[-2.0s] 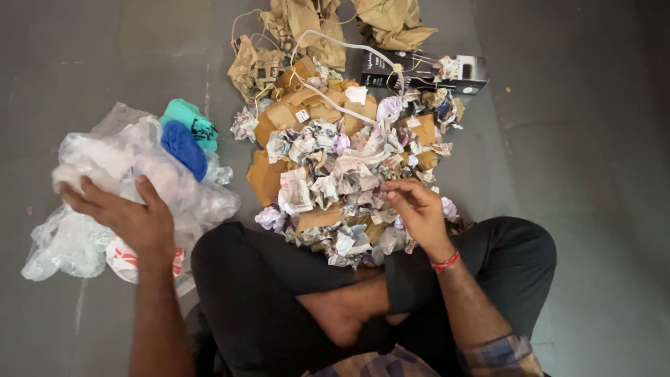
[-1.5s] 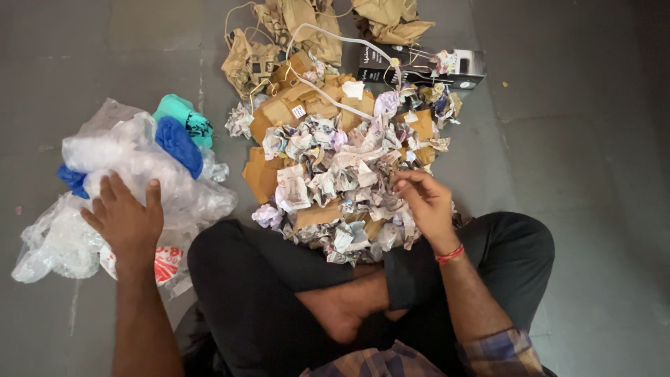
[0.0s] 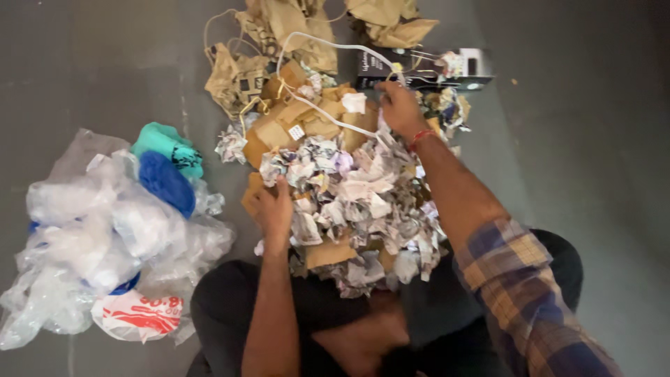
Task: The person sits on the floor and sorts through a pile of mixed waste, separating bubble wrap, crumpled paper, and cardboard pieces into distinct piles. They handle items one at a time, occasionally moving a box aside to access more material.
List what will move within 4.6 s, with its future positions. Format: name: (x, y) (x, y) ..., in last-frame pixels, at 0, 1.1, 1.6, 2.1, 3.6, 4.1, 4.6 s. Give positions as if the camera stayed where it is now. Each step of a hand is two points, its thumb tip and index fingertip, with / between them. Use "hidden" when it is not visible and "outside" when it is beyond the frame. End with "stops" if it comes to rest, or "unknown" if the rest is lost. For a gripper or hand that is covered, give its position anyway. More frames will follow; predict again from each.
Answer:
thin yellowish plastic strip: (421, 67) (421, 67) (421, 67) (421, 67) (396, 65) (421, 135) (370, 153)
large crumpled newspaper piece: (361, 180) (361, 180) (368, 198) (356, 198) (355, 187) (351, 184) (348, 181)
left hand: (282, 180)/(265, 187) (335, 191)/(318, 171) (364, 213)/(347, 181) (326, 206)/(323, 185) (337, 201)/(325, 179) (408, 180)/(369, 135) (304, 177)/(303, 173)
right hand: (383, 96)/(377, 86) (382, 223)/(387, 174) (382, 217)/(371, 192) (464, 98)/(473, 66) (407, 61)/(402, 62) (430, 119)/(425, 114) (377, 154)/(370, 135)

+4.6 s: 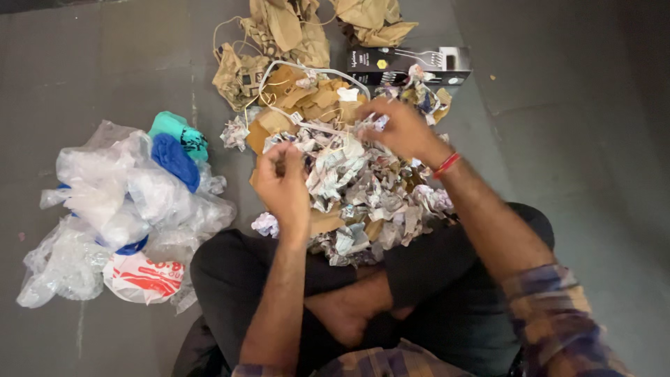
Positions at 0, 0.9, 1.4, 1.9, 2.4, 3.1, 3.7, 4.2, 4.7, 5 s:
thin yellowish plastic strip: (351, 124) (372, 126) (190, 149) (44, 172) (121, 125) stops
white plastic strapping loop: (312, 92) (312, 92) (312, 92) (312, 92) (311, 96) (423, 44) (408, 86) (318, 88) (52, 120) (95, 149)
left hand: (294, 148)/(293, 146) (358, 130)/(362, 119) (128, 141)/(135, 141) (63, 196)/(42, 188) (166, 229)/(147, 224) (323, 188)/(304, 153) (346, 159)/(327, 137) (342, 180)/(330, 161) (156, 201)/(70, 189) (167, 228)/(76, 206)
right hand: (361, 130)/(354, 113) (380, 99)/(383, 92) (358, 162)/(354, 147) (380, 136)/(378, 129) (359, 138)/(349, 130) (398, 158)/(393, 154) (388, 205)/(382, 197) (352, 244)/(335, 234) (371, 240)/(347, 229) (369, 239)/(352, 230)

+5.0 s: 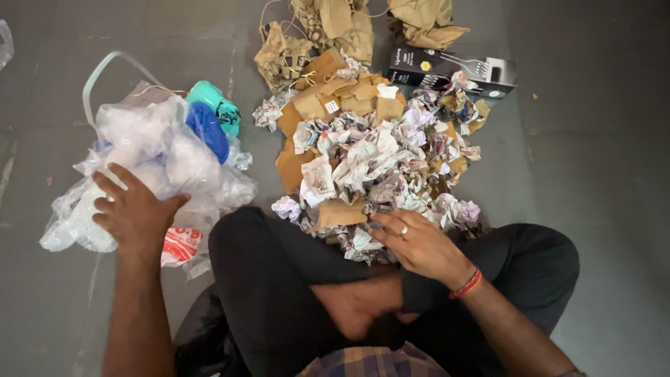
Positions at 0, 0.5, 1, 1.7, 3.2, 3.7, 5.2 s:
white plastic strapping loop: (131, 110) (197, 140) stops
large crumpled newspaper piece: (366, 157) (366, 157) (366, 157) (366, 157) (366, 196) (402, 221) (513, 157)
left hand: (187, 198)/(105, 164) (189, 188)/(120, 165) (265, 181)/(240, 156) (320, 178)/(298, 160) (367, 186)/(366, 185) (393, 205)/(419, 210) (405, 210)/(414, 205)
right hand: (389, 242)/(373, 230) (401, 236)/(386, 222) (402, 225)/(395, 213) (413, 207)/(412, 193) (377, 224)/(376, 206) (403, 195)/(407, 197) (509, 164)/(527, 145)

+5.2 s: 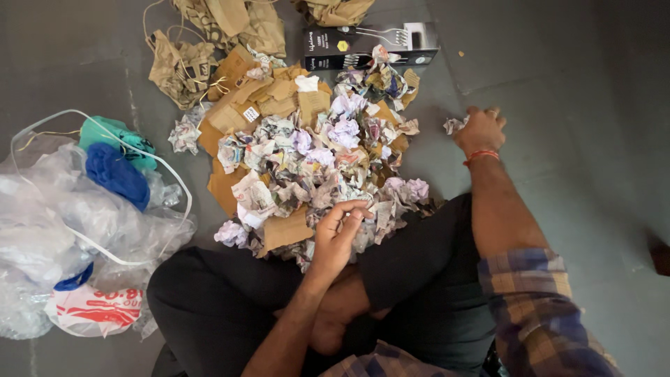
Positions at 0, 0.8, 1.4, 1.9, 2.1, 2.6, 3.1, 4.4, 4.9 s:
large crumpled newspaper piece: (456, 126) (464, 131) (471, 136) stops
black water heater box: (371, 46) (378, 31) (344, 16) (325, 194) (317, 195) (336, 183) (489, 67) (509, 142) (509, 142)
crumpled white and lilac paper wad: (253, 199) (253, 199) (253, 199) hidden hidden hidden hidden (262, 195) (274, 195)
left hand: (358, 212)/(367, 204) (348, 222)/(352, 208) (333, 204)/(332, 191) (271, 211)/(247, 171) (252, 203)/(232, 176) (255, 198)/(209, 168) (264, 189)/(251, 165) (269, 193)/(246, 184) (281, 206)/(264, 188)
right hand: (455, 133)/(469, 110) (422, 59)/(412, 18) (404, 89)/(412, 33) (392, 228)/(373, 173) (394, 219)/(381, 166) (436, 152)/(415, 139) (526, 134)/(542, 122) (377, 172)/(378, 156) (339, 197)/(346, 166)

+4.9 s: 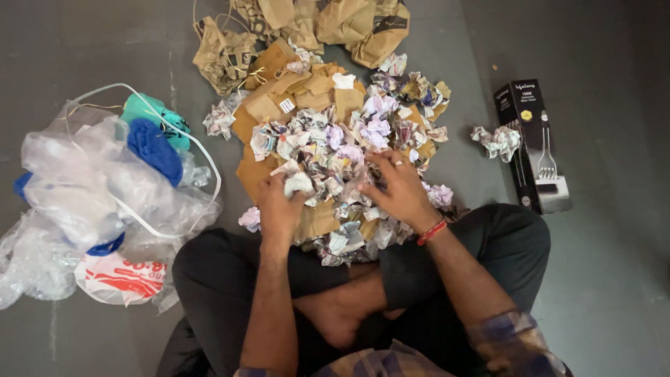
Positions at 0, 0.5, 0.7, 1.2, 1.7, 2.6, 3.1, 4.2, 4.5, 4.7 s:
crumpled white and lilac paper wad: (295, 181) (333, 184) (344, 196) (362, 199) (337, 189) (483, 161) hidden (489, 170) stops
small crumpled newspaper scrap: hidden hidden hidden hidden hidden hidden (323, 183) (355, 191) (451, 138) (516, 145)
left hand: (300, 193)/(286, 174) (317, 192)/(311, 182) (343, 193)/(336, 177) (375, 209)/(365, 177) (322, 182)/(328, 180) (350, 186)/(357, 174) (327, 185)/(315, 167) (350, 194)/(349, 185) (351, 196)/(352, 176) (333, 183)/(334, 172)
right hand: (361, 187)/(369, 157) (354, 228)/(369, 163) (342, 207)/(338, 188) (376, 178)/(348, 199) (341, 211)/(348, 171) (488, 164)/(505, 140) (469, 147)/(493, 122) (363, 206)/(359, 184) (446, 151)/(437, 143) (512, 140)/(507, 131)

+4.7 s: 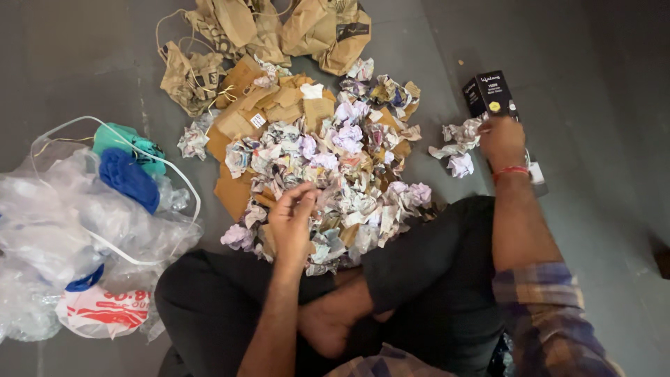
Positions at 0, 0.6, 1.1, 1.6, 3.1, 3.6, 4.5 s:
small crumpled newspaper scrap: (488, 136) (488, 172) stops
crumpled newspaper ball: hidden (330, 199) (341, 207) (334, 196) (485, 151) (486, 160) (486, 160)
small brown cardboard piece: (270, 240) (270, 240) (270, 240) (270, 240) (270, 240) (295, 261) (328, 233)
left hand: (312, 194)/(312, 182) (330, 212)/(314, 185) (329, 195)/(333, 191) (329, 198)/(327, 187) (280, 200)/(277, 195) (310, 242)/(303, 219) (303, 215)/(315, 208)
right hand: (484, 131)/(479, 123) (376, 180)/(371, 166) (351, 209)/(340, 186) (346, 210)/(339, 187) (486, 146)/(488, 142) (426, 151)/(432, 143) (351, 208)/(350, 202)

